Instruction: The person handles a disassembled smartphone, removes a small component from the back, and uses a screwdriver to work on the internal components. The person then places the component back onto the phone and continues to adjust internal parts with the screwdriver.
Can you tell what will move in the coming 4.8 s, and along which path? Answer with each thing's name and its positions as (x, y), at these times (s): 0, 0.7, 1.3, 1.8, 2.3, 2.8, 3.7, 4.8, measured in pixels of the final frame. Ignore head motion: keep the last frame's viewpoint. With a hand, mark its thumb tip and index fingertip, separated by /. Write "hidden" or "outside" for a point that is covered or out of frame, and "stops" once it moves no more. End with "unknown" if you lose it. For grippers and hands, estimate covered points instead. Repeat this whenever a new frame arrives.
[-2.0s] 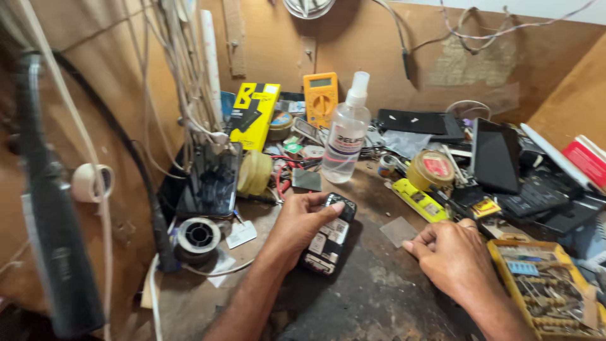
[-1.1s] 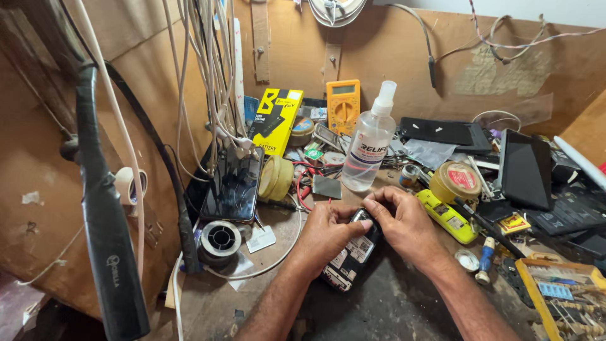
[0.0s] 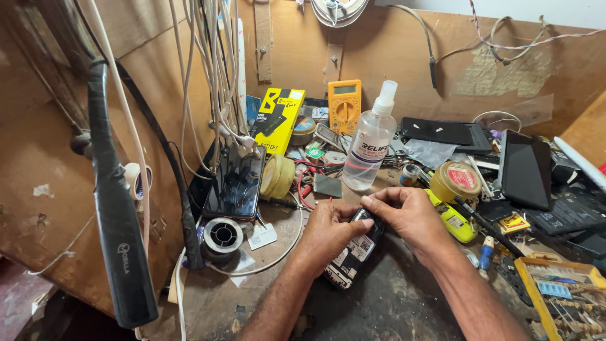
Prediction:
disassembled black phone with exposed back: (354, 250) (353, 250) (352, 249) (354, 248) (353, 252) (350, 253) (345, 253) (341, 258)
left hand: (370, 225)/(374, 219) (370, 225)/(375, 217) (368, 224)/(373, 216) (369, 226)/(370, 219) (371, 219)/(373, 210) (367, 221)/(370, 206) (362, 233)/(357, 223) (355, 234)/(354, 226)
right hand: (367, 201)/(365, 203) (366, 201)/(372, 204) (372, 197)/(373, 203) (504, 213)/(504, 214) (328, 203)/(325, 194) (296, 225)/(294, 217) (495, 216)/(496, 212) (483, 226)/(493, 219)

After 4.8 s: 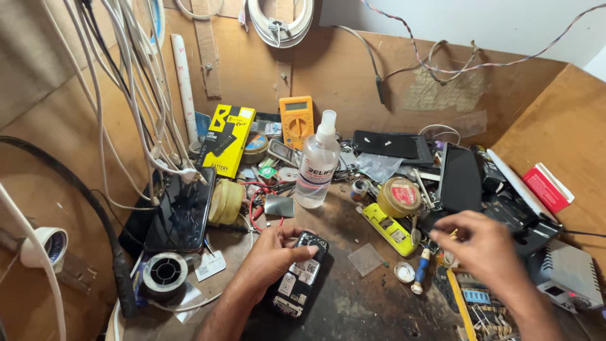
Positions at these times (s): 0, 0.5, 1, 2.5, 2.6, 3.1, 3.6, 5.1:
disassembled black phone with exposed back: (301, 275) (304, 273) (312, 259) (318, 251) (315, 254) (313, 256) (308, 253) (312, 258)
dark smartphone with cracked screen: (180, 209) (180, 209) (180, 209) (180, 209) (180, 209) (184, 210) (182, 206) (197, 191)
left hand: (314, 251)/(314, 241) (315, 250)/(310, 235) (310, 232)/(310, 224) (243, 234)/(245, 236) (237, 227)/(239, 230) (228, 222)/(230, 220) (222, 219)/(219, 217) (210, 218)/(203, 208)
right hand: (433, 234)/(442, 226) (442, 229)/(453, 219) (333, 251)/(329, 245) (326, 239)/(334, 232) (324, 242)/(332, 231) (323, 244)/(338, 237) (322, 243)/(334, 233) (227, 239)/(242, 236)

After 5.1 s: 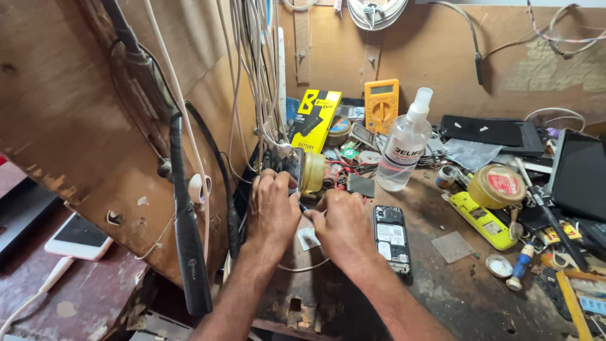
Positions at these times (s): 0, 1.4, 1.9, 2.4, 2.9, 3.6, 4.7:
disassembled black phone with exposed back: (392, 242) (392, 242) (392, 242) (400, 230) (371, 243) (378, 245) (362, 266)
thin blue precision screwdriver: (305, 209) (360, 213) (418, 217) (468, 218) (463, 223) (470, 225) (388, 196)
dark smartphone with cracked screen: (287, 169) (274, 185) stops
left hand: (296, 195)/(290, 185) (375, 206)/(376, 221) (403, 199)/(395, 215) (405, 240)/(369, 209) (384, 235)/(363, 204) (393, 222)/(394, 216) (378, 241)/(382, 239)
right hand: (311, 214)/(323, 213) (378, 246)/(380, 240) (417, 236)/(420, 222) (453, 227)/(462, 213) (452, 230)/(457, 218) (458, 227)/(460, 219) (373, 202)/(385, 202)

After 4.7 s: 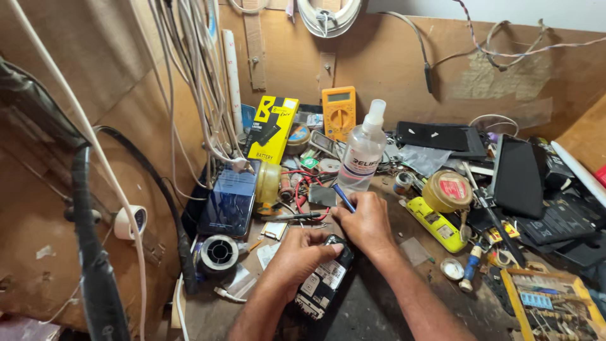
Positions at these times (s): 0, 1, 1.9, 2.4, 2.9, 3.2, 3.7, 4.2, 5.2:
disassembled black phone with exposed back: (324, 278) (335, 260) (348, 264) stops
thin blue precision screwdriver: (347, 203) (391, 220) (402, 222) (384, 216) (375, 215) (375, 216) (403, 197) (404, 212) (394, 217)
left hand: (339, 250)/(343, 247) (353, 238)/(354, 234) (365, 241)/(367, 238) (367, 243)/(367, 235) (367, 242)/(369, 235) (366, 241)/(368, 233) (367, 242)/(367, 235) (367, 241)/(369, 232) (368, 241)/(369, 230)
right hand: (334, 210)/(345, 208) (380, 230)/(391, 228) (388, 232)/(400, 234) (375, 223)/(375, 229) (365, 221)/(365, 223) (364, 223)/(370, 222) (393, 210)/(385, 203) (396, 215)/(403, 204) (389, 220)/(405, 197)

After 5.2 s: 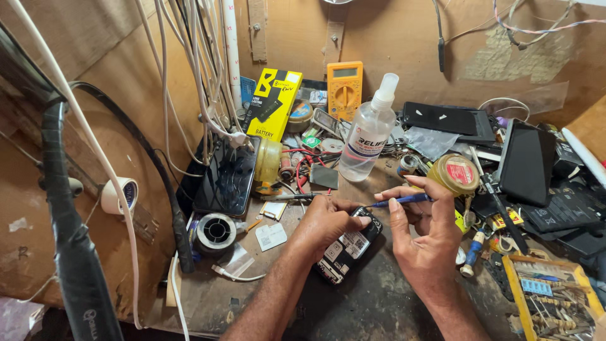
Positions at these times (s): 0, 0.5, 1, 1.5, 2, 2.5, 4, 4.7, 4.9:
disassembled black phone with exposed back: (347, 246) (347, 246) (349, 244) (349, 236) (348, 235) (348, 233) (345, 236) stops
thin blue precision screwdriver: (398, 200) (398, 200) (389, 193) (384, 183) stops
right hand: (392, 203)/(411, 179) (391, 204)/(407, 178) (379, 189)/(391, 179) (380, 181)/(387, 166) (370, 176)/(390, 163) (378, 187)/(387, 170) (369, 181)/(385, 163) (366, 183)/(393, 168) (369, 187)/(387, 169)

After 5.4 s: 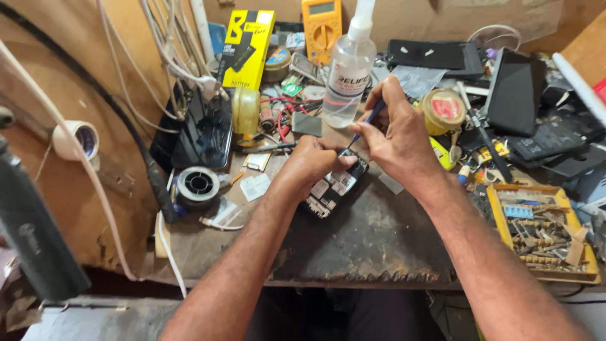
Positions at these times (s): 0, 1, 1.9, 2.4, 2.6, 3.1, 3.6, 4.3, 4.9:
disassembled black phone with exposed back: (336, 184) (331, 175) (330, 176) (330, 175) (330, 174) (335, 172) (353, 188) (368, 181) (368, 183)
thin blue precision screwdriver: (367, 121) (361, 112) (361, 113) (361, 116) (368, 114) (460, 182) (434, 180) (412, 149) (377, 142)
left hand: (353, 161)/(354, 150) (348, 151)/(347, 141) (350, 151)/(351, 143) (348, 153)/(349, 145) (348, 151)/(349, 145) (354, 144)/(346, 137) (354, 154)/(347, 155) (348, 161)/(353, 154) (347, 163)/(351, 161)
right hand: (353, 124)/(374, 106) (349, 117)/(362, 94) (347, 120)/(363, 99) (348, 118)/(368, 97) (355, 112)/(375, 89) (442, 185)/(443, 186) (414, 186)/(432, 185) (399, 152)/(406, 154) (367, 153)/(370, 147)

